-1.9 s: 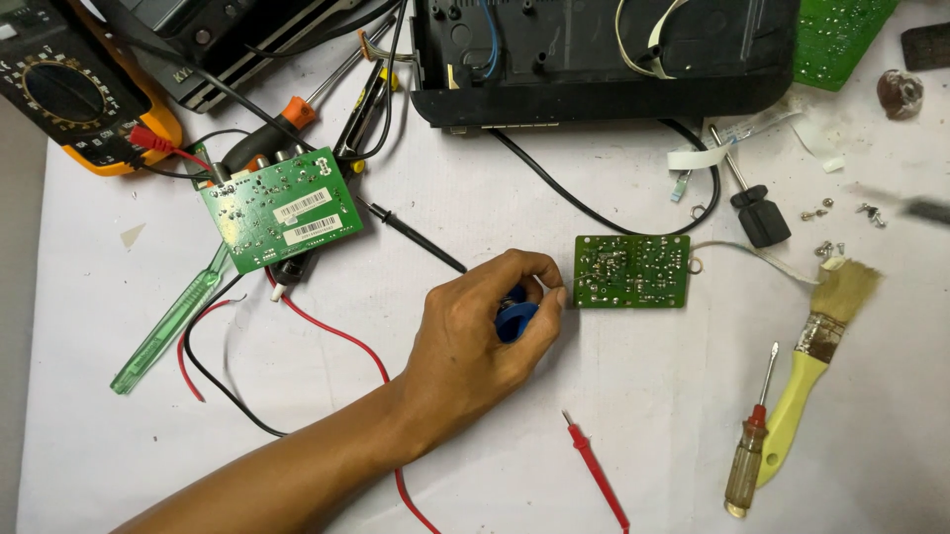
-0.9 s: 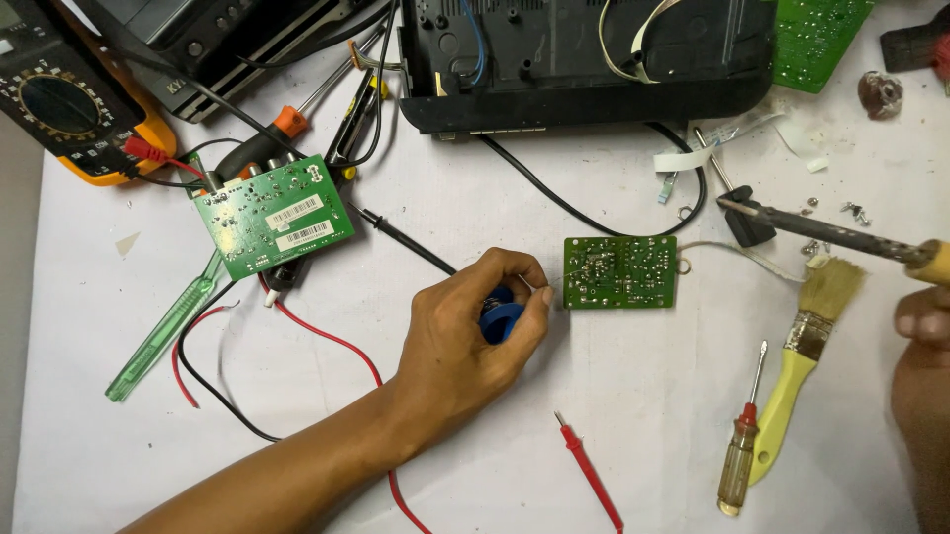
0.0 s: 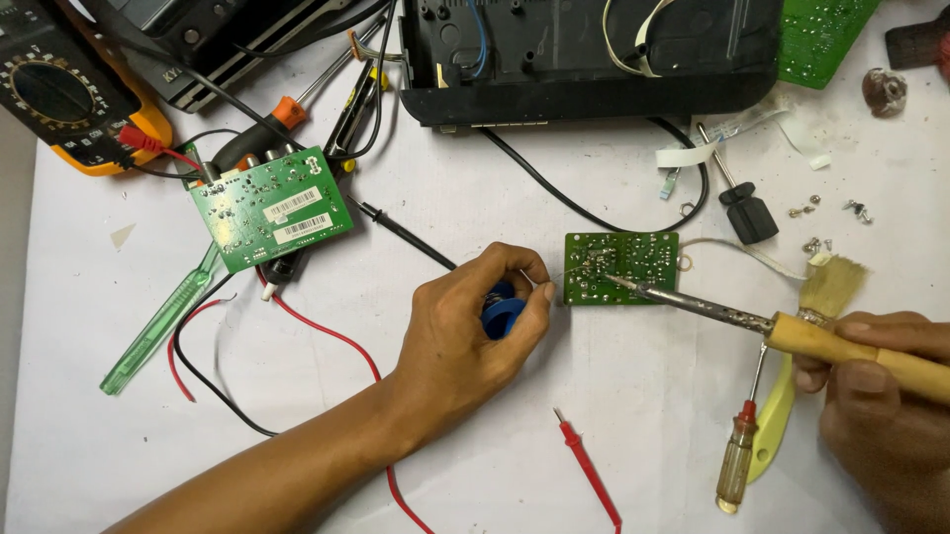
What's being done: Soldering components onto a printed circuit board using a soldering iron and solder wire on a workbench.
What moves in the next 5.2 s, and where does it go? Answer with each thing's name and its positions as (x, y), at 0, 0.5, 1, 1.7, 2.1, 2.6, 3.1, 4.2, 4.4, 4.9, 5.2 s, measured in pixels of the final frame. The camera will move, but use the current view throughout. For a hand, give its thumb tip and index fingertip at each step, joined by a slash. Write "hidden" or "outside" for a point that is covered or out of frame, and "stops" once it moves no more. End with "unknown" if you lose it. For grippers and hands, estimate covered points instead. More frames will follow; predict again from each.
wooden-handled soldering iron: (784, 332) (773, 330) (773, 329) (790, 331) (777, 339) (774, 338) (764, 345) (747, 341) (759, 341) (752, 341) (748, 340)
left hand: (549, 291)/(541, 286) (549, 292)/(543, 287) (549, 292)/(541, 284) (541, 290)/(537, 282) (532, 290)/(527, 284) (537, 294)/(533, 291) (534, 306)/(535, 303) stops
right hand: (865, 352)/(824, 384) (857, 338)/(851, 335) (848, 336)/(851, 338) (883, 358)/(820, 395) (852, 360)/(807, 408) (851, 349)/(815, 404) (854, 368)/(802, 393) (828, 373)/(823, 341) (837, 365)/(801, 394) (837, 365)/(838, 341) (832, 372)/(824, 341)

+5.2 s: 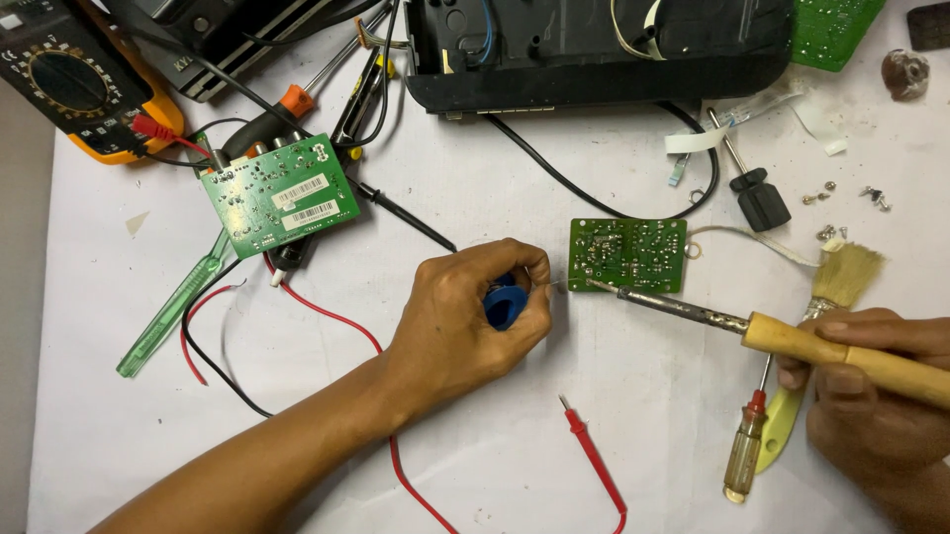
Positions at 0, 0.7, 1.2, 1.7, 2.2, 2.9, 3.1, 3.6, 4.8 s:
right hand: (844, 362)/(837, 332) (840, 367)/(831, 336) (838, 352)/(806, 383) (831, 360)/(807, 390) (827, 378)/(830, 362) (845, 345)/(818, 411) (831, 348)/(817, 397) (824, 373)/(814, 387) (833, 368)/(807, 389)

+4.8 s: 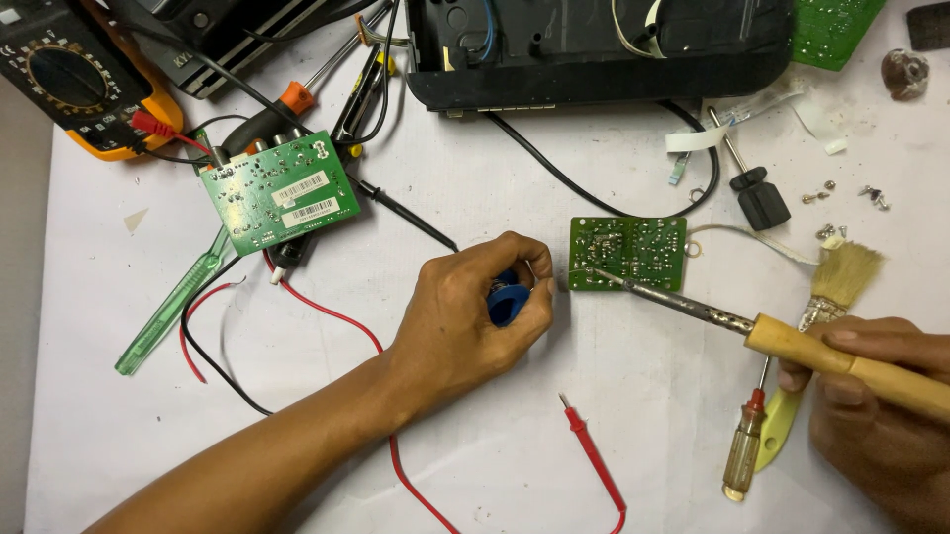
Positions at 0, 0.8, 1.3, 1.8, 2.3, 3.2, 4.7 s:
wooden-handled soldering iron: (762, 334) (758, 323) (763, 322) (747, 321) stops
right hand: (834, 367)/(807, 388) (844, 363)/(822, 344) (853, 358)/(816, 381) (840, 355)/(844, 327) (839, 358)/(835, 329) (842, 363)/(837, 329) (829, 356)/(829, 333)

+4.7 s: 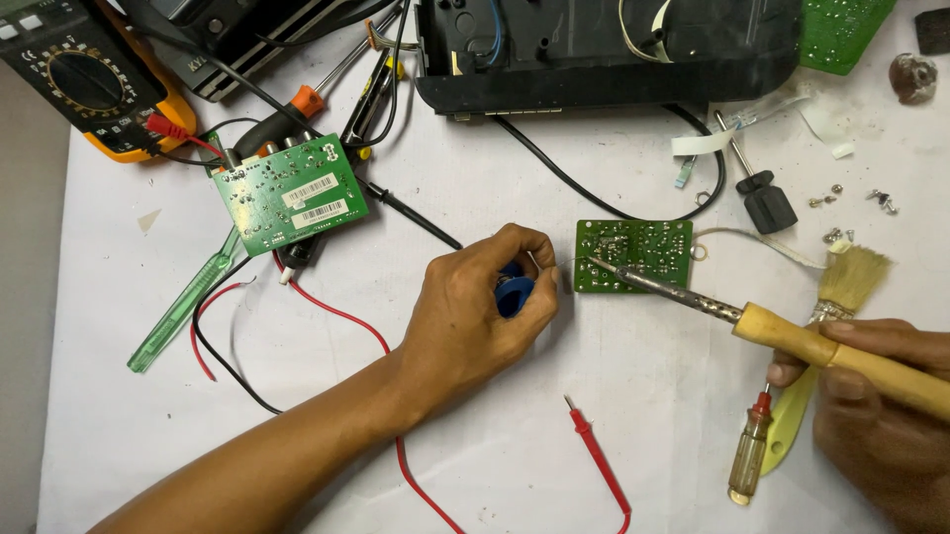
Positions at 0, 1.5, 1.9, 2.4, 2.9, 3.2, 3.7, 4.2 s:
right hand: (836, 360)/(836, 338) (855, 359)/(839, 345) (849, 340)/(846, 319) (843, 342)/(839, 315) (842, 354)/(840, 314) (841, 352)/(841, 315) (840, 352)/(838, 317) (837, 351)/(836, 323)

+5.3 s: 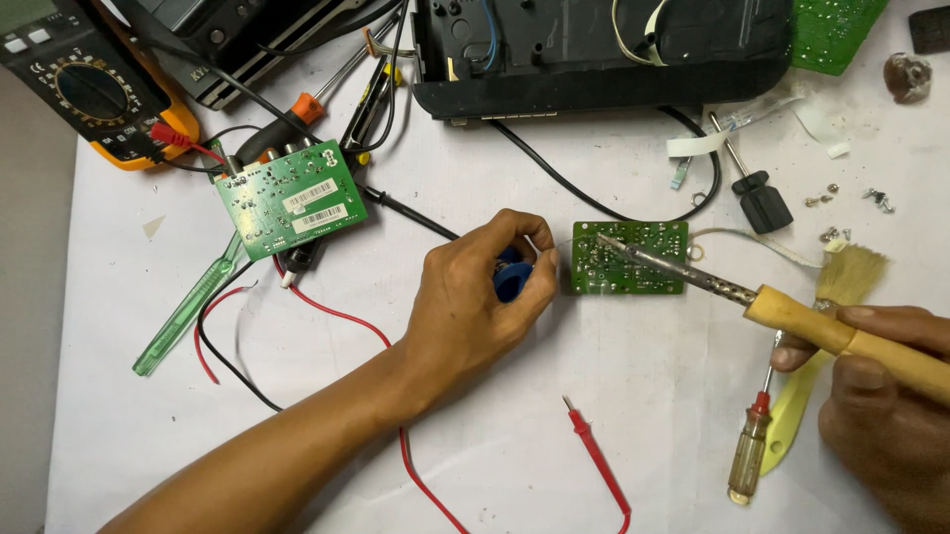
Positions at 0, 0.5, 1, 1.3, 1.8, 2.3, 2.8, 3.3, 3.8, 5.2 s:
wooden-handled soldering iron: (762, 306) (746, 297) (743, 293) (742, 294) (741, 296) (767, 295) (770, 298) (775, 296) (791, 289) (767, 295)
blue spool of solder wire: (511, 276) (511, 273) (513, 273) (514, 272) (514, 272) (511, 269) (498, 261) (498, 261) (490, 254) (513, 255)
left hand: (548, 260)/(543, 250) (549, 257)/(544, 251) (550, 256)/(545, 248) (550, 256)/(545, 248) (550, 257)/(545, 247) (548, 252)/(540, 247) (541, 242)/(529, 239) (531, 248)/(522, 243) (529, 230)/(523, 232) (545, 238)/(537, 237)
right hand: (859, 340)/(814, 357) (839, 350)/(841, 309) (836, 335)/(828, 297) (834, 337)/(826, 296) (833, 336)/(824, 299) (873, 327)/(802, 358) (872, 330)/(811, 365) (883, 330)/(816, 364) (905, 328)/(819, 355) (865, 348)/(853, 322)

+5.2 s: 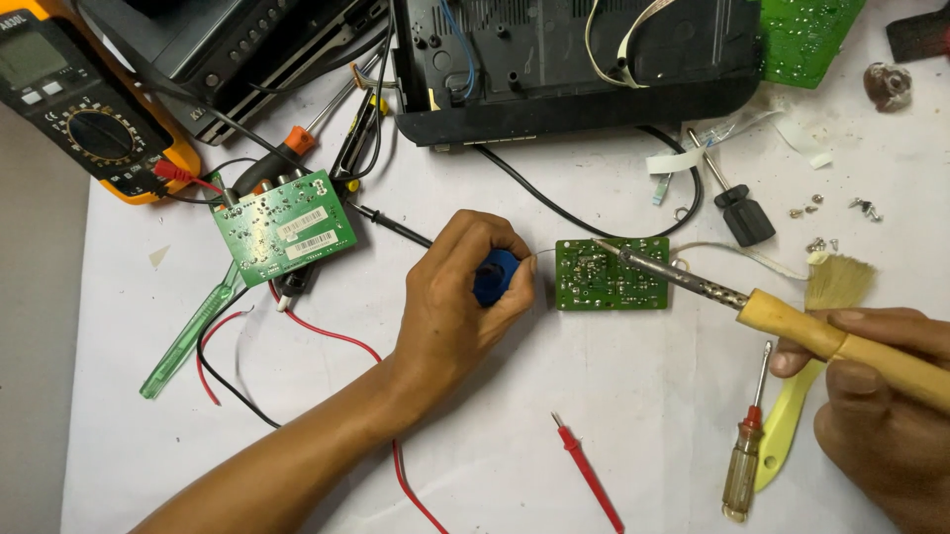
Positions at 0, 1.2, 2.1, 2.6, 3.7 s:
wooden-handled soldering iron: (754, 309) (742, 309) (742, 308) (742, 307) (732, 305)
right hand: (850, 361)/(843, 334) (831, 348)/(788, 370) (834, 350)/(817, 337) (829, 349)/(812, 345) (818, 352)/(817, 322)

